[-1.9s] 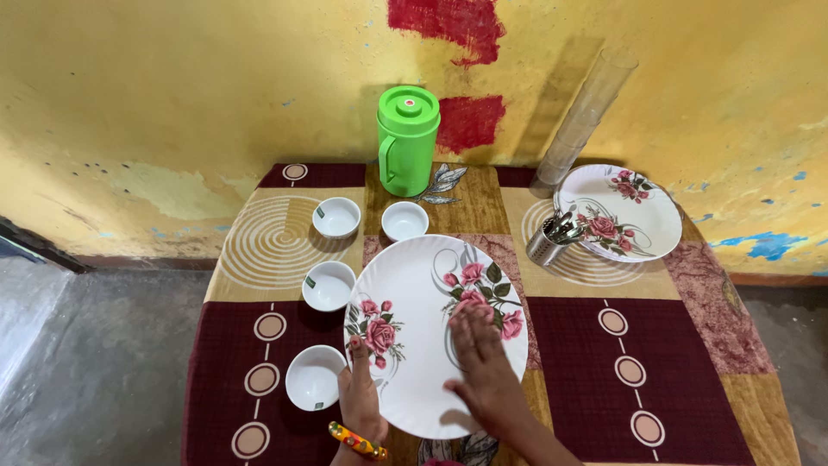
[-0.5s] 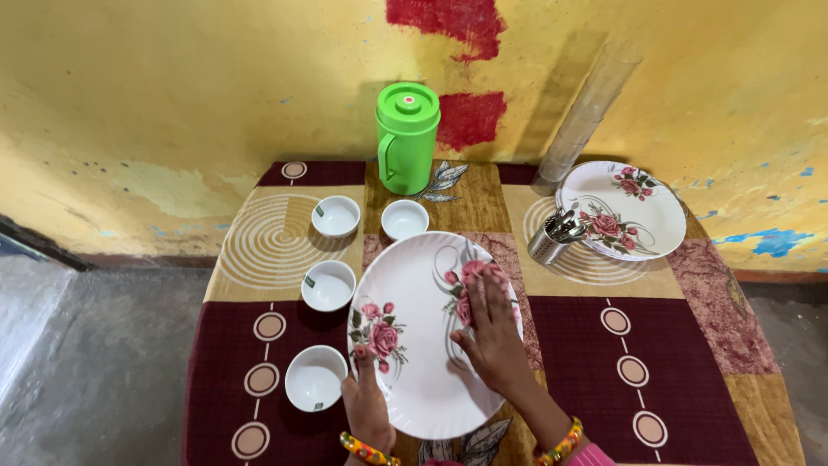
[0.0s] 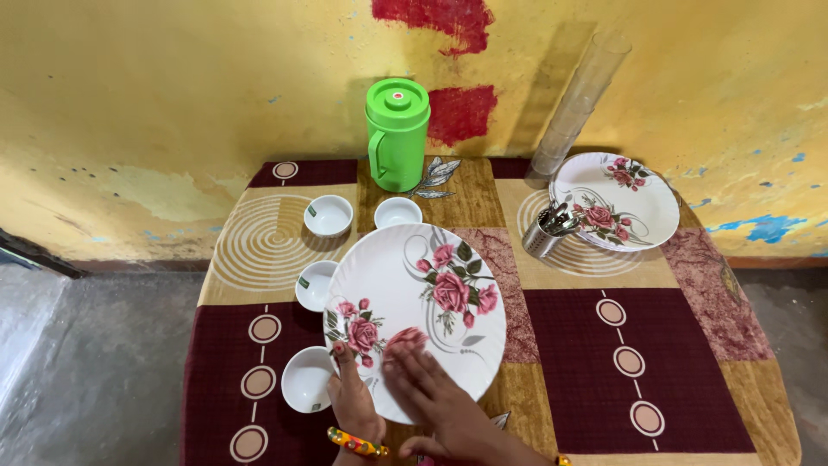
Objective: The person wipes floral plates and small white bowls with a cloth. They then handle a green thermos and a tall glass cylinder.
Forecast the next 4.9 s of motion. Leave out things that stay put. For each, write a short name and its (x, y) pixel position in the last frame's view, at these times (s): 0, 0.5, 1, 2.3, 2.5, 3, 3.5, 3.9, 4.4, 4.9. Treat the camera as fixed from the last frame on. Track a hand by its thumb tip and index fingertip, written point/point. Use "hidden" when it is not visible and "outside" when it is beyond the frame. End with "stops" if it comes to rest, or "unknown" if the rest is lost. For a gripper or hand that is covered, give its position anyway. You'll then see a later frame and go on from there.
white plate with pink roses: (415, 322) (417, 330) (436, 344) (444, 347) (447, 350) (451, 353) (472, 359) (445, 349) (453, 355) (424, 333)
pink cloth: (406, 343) (452, 312) (459, 316) (421, 348) (457, 318) (407, 353) (416, 321) (412, 379) (474, 284) (426, 367)
left hand: (335, 346)/(358, 342) (337, 350)/(359, 340) (359, 353)/(378, 346) (370, 356)/(399, 367) (373, 347)/(399, 372) (373, 359)/(400, 361) (397, 351)/(423, 357) (361, 345)/(399, 353) (381, 350)/(412, 369) (342, 351)/(376, 353)
right hand: (398, 450)/(391, 363) (449, 357)/(436, 325) (461, 338)/(457, 318) (431, 379)/(428, 356) (472, 343)/(466, 318) (421, 390)/(415, 366) (422, 350)/(419, 328) (434, 396)/(420, 390) (491, 311)/(483, 286) (438, 397)/(431, 376)

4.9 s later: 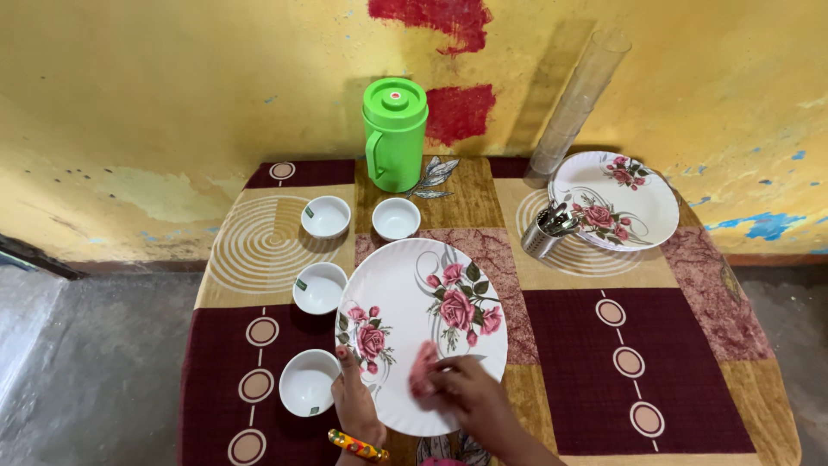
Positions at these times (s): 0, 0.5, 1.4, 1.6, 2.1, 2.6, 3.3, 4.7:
white plate with pink roses: (420, 337) (437, 344) (439, 353) (440, 351) (447, 354) (457, 357) (444, 328) (454, 332)
pink cloth: (423, 370) (455, 298) (428, 347) (415, 363) (401, 356) (408, 314) (445, 416) (486, 305)
left hand: (338, 356)/(373, 357) (353, 355)/(391, 362) (357, 350)/(389, 367) (358, 355)/(395, 359) (367, 355)/(398, 363) (374, 347)/(405, 357) (356, 330)/(384, 318) (402, 336)/(417, 328)
right hand: (435, 401)/(429, 380) (459, 313)/(461, 288) (439, 363)/(437, 335) (436, 379)/(427, 353) (407, 380)/(402, 358) (429, 336)/(408, 311) (459, 429)/(433, 401) (468, 320)/(484, 285)

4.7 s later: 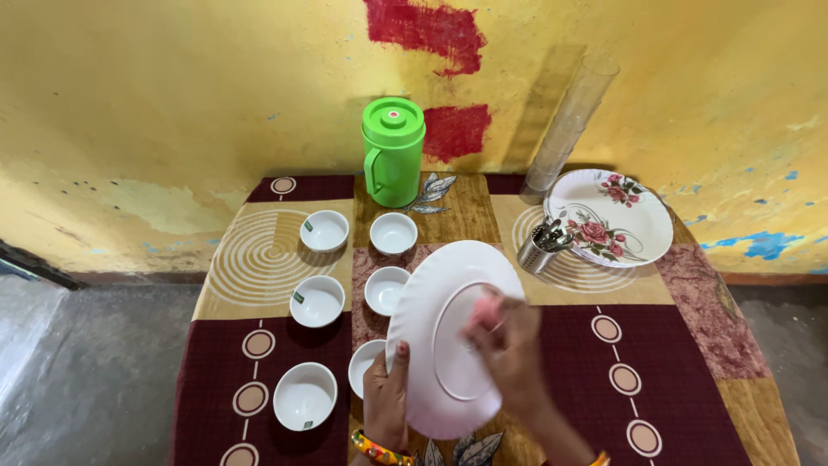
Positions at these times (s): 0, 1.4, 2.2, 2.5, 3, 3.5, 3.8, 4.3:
white plate with pink roses: (453, 340) (466, 357) (464, 371) (468, 373) (467, 375) (480, 369) (478, 363) (467, 354)
pink cloth: (485, 315) (480, 296) (418, 334) (448, 308) (527, 309) (537, 286) (453, 318) (443, 301)
left hand: (402, 343)/(417, 336) (392, 350)/(417, 344) (405, 359)/(424, 353) (419, 362)/(441, 361) (424, 375)/(442, 373) (458, 408)/(458, 383) (450, 397)/(453, 372) (437, 383)/(441, 367)
right hand: (467, 329)/(483, 294) (480, 312)/(482, 290) (432, 355)/(419, 321) (453, 333)/(450, 301) (529, 313)/(531, 295) (546, 300)/(547, 280) (469, 352)/(449, 323) (450, 346)/(439, 311)

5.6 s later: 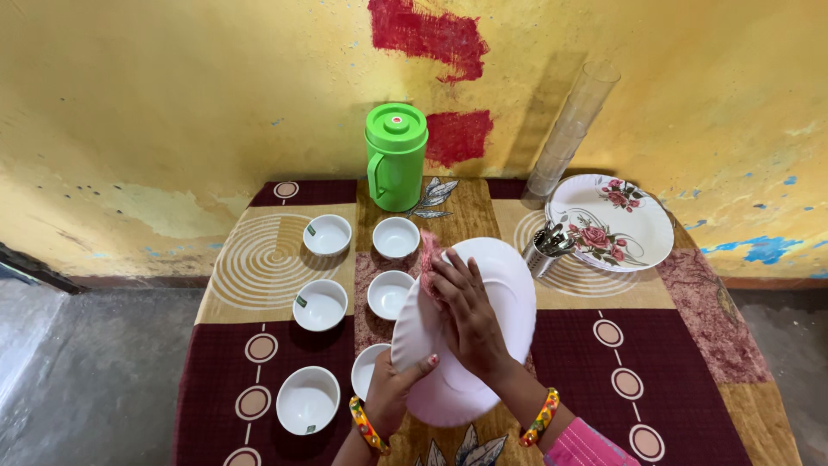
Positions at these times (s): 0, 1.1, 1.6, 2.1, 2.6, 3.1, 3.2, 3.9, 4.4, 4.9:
white plate with pink roses: (463, 333) (458, 345) (453, 350) (459, 349) (450, 317) (495, 356) (500, 355) (506, 356) (489, 352) (446, 331)
pink cloth: (431, 263) (489, 261) (459, 263) (473, 257) (521, 366) (594, 434) (586, 443) hidden hidden (515, 418)
small white bowl: (327, 236) (327, 236) (327, 236) (327, 236) (327, 236) (327, 236) (327, 236) (334, 235) (374, 238) (393, 283)
left hand: (432, 361)/(436, 348) (429, 364)/(431, 348) (424, 369)/(429, 354) (425, 371)/(428, 356) (425, 363)/(426, 350) (462, 407)/(495, 394) (463, 407)/(498, 393) (330, 245)/(306, 252) (347, 241)/(345, 234) (370, 284)/(367, 278)
right hand: (446, 299)/(436, 272) (490, 268)/(492, 247) (451, 291)/(447, 256) (470, 278)/(467, 249) (527, 346)/(514, 348) (599, 368)/(576, 377) (585, 377)/(569, 389) (554, 391)/(554, 394) (532, 421)/(533, 398) (505, 377)/(495, 364)

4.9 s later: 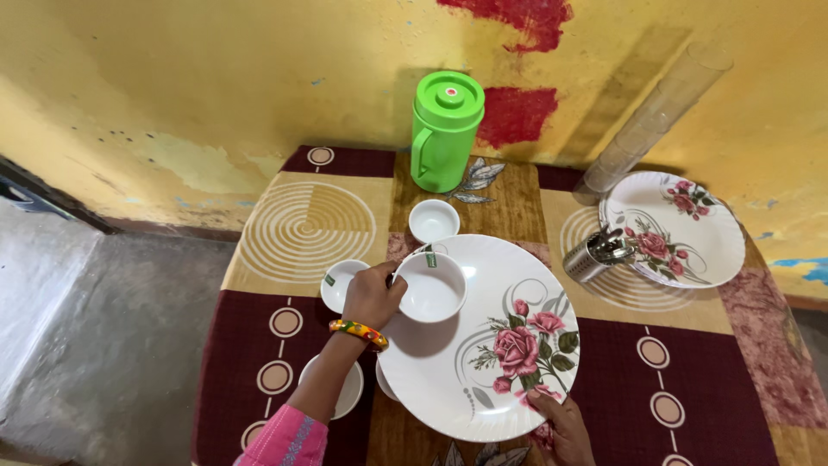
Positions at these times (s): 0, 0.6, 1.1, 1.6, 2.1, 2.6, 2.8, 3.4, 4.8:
white plate with pink roses: (479, 338) (447, 318) (361, 233) (323, 207) (338, 212) (338, 216) (337, 213) (348, 224) (348, 224)
pink cloth: (543, 441) (524, 395) (493, 330) (517, 379) (539, 423) (559, 439) (557, 441) (596, 324) (810, 287)
small white bowl: (430, 286) (393, 274) (311, 213) (283, 201) (299, 208) (298, 217) (297, 214) (308, 224) (308, 224)
white plate with pink roses: (673, 229) (673, 229) (673, 229) (673, 229) (673, 229) (673, 229) (673, 229) (673, 229) (764, 277)
left hand: (403, 281)/(400, 273) (335, 280)/(325, 270) (300, 260)/(303, 253) (289, 241)/(282, 235) (304, 247)/(299, 250) (307, 263)/(299, 269) (305, 265)/(297, 266) (433, 425)/(441, 421) (592, 391)/(590, 382)
right hand: (538, 396)/(528, 379) (511, 362)/(501, 360) (516, 305)/(491, 327) (549, 372)/(532, 386) (549, 391)/(533, 405) (561, 393)/(544, 405) (572, 401)/(553, 411) (604, 310)/(602, 311) (805, 296)/(802, 278)

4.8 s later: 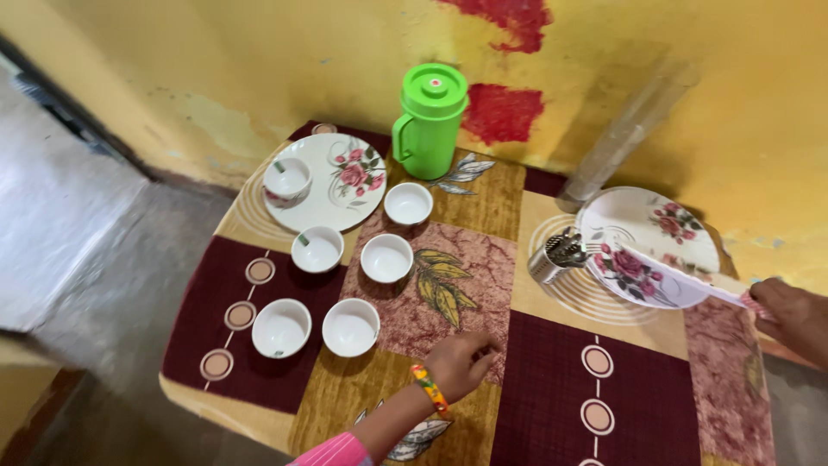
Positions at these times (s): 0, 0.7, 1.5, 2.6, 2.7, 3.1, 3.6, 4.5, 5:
pink cloth: (754, 306) (595, 288) (468, 274) hidden hidden (495, 259) (511, 231) hidden hidden
white plate with pink roses: (679, 276) (491, 345) (472, 328) (511, 349) (509, 342) (490, 332) (479, 302) (470, 311) (479, 309)
left hand: (496, 356)/(498, 349) (505, 337)/(512, 329) (463, 296)/(463, 273) (458, 313)/(462, 297) (461, 321)/(463, 301) (457, 329)/(457, 314) (449, 309)/(452, 294) (457, 323)/(457, 316) (460, 339)/(462, 313)
right hand: (748, 314)/(747, 295) (590, 314)/(597, 295) (478, 282)/(478, 254) (545, 260)/(535, 249) (548, 259)/(539, 261) (494, 259)/(481, 246) (508, 236)/(511, 199) (541, 231)/(528, 228) (484, 268)/(473, 252)

